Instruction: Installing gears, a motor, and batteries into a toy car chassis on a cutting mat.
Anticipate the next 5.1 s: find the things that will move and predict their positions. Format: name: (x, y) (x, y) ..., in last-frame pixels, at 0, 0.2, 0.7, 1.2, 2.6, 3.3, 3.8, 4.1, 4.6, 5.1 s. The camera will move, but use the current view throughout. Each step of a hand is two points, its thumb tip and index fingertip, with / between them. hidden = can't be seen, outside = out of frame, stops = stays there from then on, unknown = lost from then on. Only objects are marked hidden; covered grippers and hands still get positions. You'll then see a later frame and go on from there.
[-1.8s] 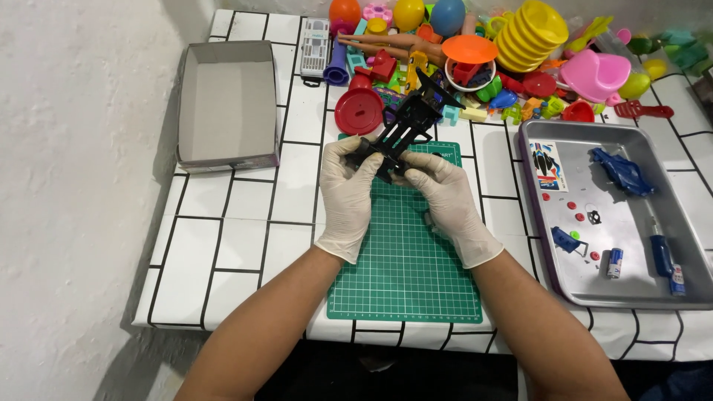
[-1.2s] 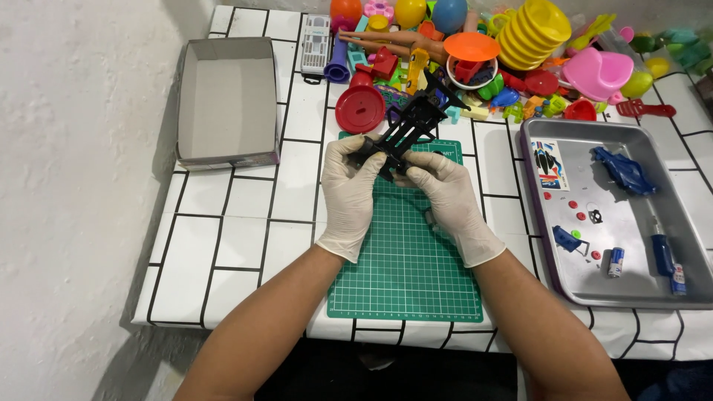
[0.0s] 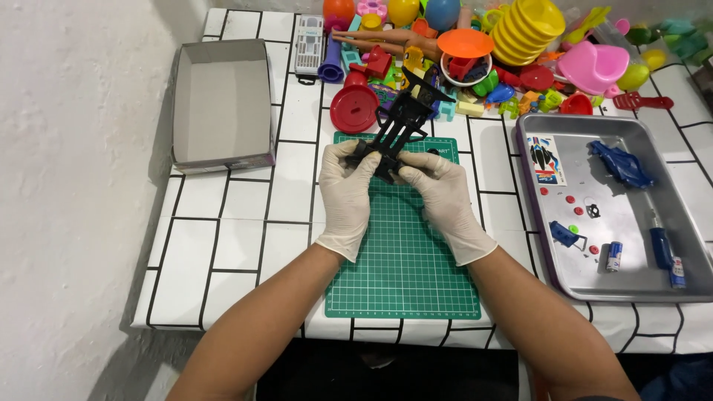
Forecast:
black toy car chassis: (397, 127) (396, 127) (394, 125) (387, 122) (406, 211) (404, 210) (405, 211) (405, 217) (403, 227) (402, 227)
left hand: (380, 153)/(361, 145) (379, 153)/(361, 146) (376, 151)/(339, 127) (372, 150)/(333, 127) (398, 180)/(390, 164) (395, 184)/(383, 159) (397, 188)/(384, 155) (394, 189)/(384, 158) (402, 197)/(393, 165) (397, 193)/(389, 166)
right hand: (396, 170)/(400, 154) (397, 169)/(399, 155) (402, 165)/(398, 157) (410, 175)/(400, 149) (402, 198)/(399, 158) (404, 197)/(399, 168) (402, 201)/(398, 170) (401, 196)/(401, 150) (398, 207)/(390, 182) (398, 202)/(397, 190)

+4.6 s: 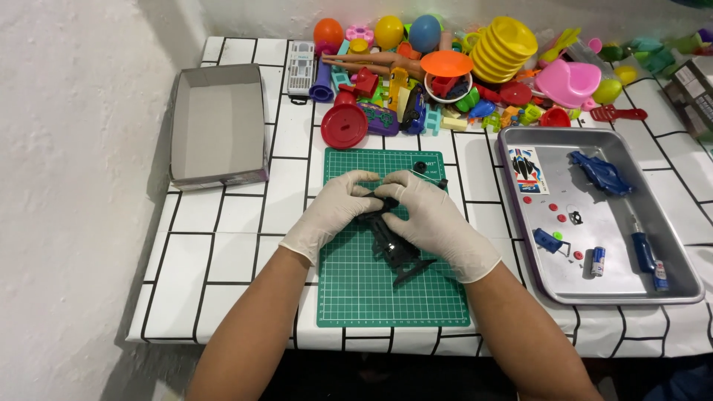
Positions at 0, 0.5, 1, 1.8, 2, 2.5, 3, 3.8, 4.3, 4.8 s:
black toy car chassis: (390, 236) (389, 236) (385, 218) stops
left hand: (389, 208)/(380, 178) (384, 204)/(377, 180) (362, 161)/(356, 148) (360, 168)/(360, 160) (360, 170)/(362, 164) (373, 195)/(381, 184) (373, 197)/(382, 187) (373, 197)/(380, 187) (375, 184)/(373, 173) (375, 182)/(374, 188)
right hand: (386, 218)/(377, 194) (386, 213)/(384, 201) (391, 198)/(397, 187) (395, 194)/(397, 184) (417, 191)/(408, 180) (388, 238)/(383, 229) (390, 233)/(384, 224) (403, 235)/(392, 228) (456, 248)/(457, 236) (453, 256)/(459, 257)

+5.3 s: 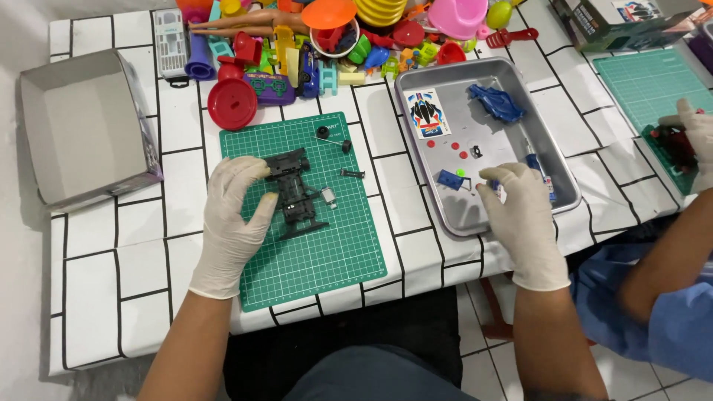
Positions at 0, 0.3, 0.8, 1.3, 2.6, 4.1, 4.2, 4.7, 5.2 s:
thin metal shaft with gears: (465, 178) (465, 178) (468, 160) (362, 168) (283, 188) (289, 194) (290, 193) (291, 197) (282, 199)
left hand: (277, 188)/(268, 169) (269, 187)/(263, 171) (273, 188)/(270, 175) (293, 198)/(286, 175) (280, 192)/(280, 183) (280, 181)/(277, 161) stops
right hand: (480, 189)/(483, 175) (468, 183)/(474, 177) (474, 164)/(476, 162) (360, 172)/(364, 163) (291, 195)/(283, 189) (300, 204)/(301, 204) (299, 203)/(302, 203) (300, 204)/(301, 203) (291, 205)/(288, 202)

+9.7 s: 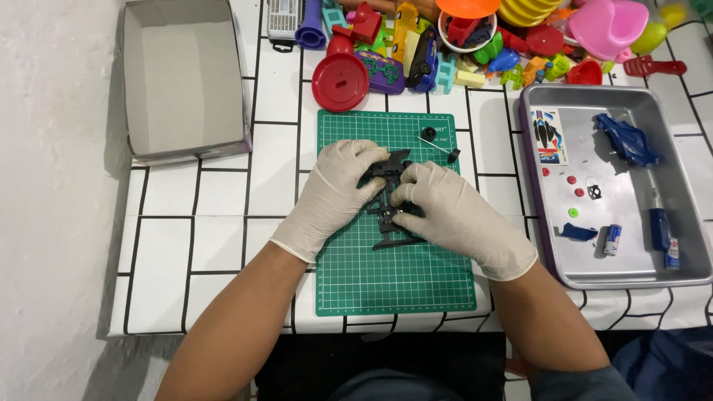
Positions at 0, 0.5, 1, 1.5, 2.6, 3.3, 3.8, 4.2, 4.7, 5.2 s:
left hand: (387, 184)/(388, 159) (386, 184)/(388, 160) (387, 185)/(388, 159) (387, 186)/(388, 160) (389, 187)/(389, 161) (388, 186)/(390, 162) (389, 187)/(391, 160) (389, 181)/(395, 156) (389, 171)/(401, 140) (389, 171)/(401, 141)
right hand: (399, 216)/(401, 210) (390, 221)/(397, 209) (390, 221)/(399, 207) (388, 221)/(400, 209) (401, 205)/(414, 216) (406, 206)/(407, 203) (411, 216)/(408, 215) (416, 207)/(411, 198) (408, 204)/(408, 201) (409, 203)/(410, 204)

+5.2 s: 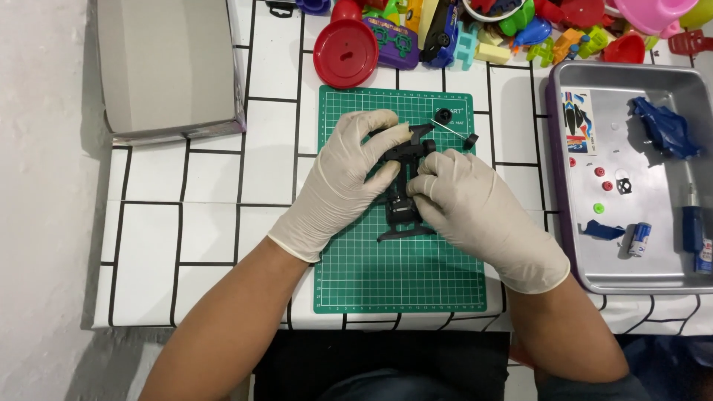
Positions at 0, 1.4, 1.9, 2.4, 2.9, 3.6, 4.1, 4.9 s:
black toy car chassis: (404, 183) (402, 177) (408, 166) (408, 151) (408, 151) (409, 154) (412, 155) (410, 148)
left hand: (398, 159)/(414, 125) (392, 153)/(395, 111) (366, 133)/(356, 88) (402, 151)/(412, 137) (392, 151)/(407, 139) (397, 156)/(411, 140) (399, 162)/(412, 141) (396, 156)/(407, 134)
right hand: (419, 194)/(420, 196) (410, 178)/(415, 141) (411, 172)/(417, 131) (430, 149)/(480, 81) (423, 176)/(400, 164) (410, 172)/(409, 160) (405, 172)/(415, 161) (446, 162)/(424, 148)

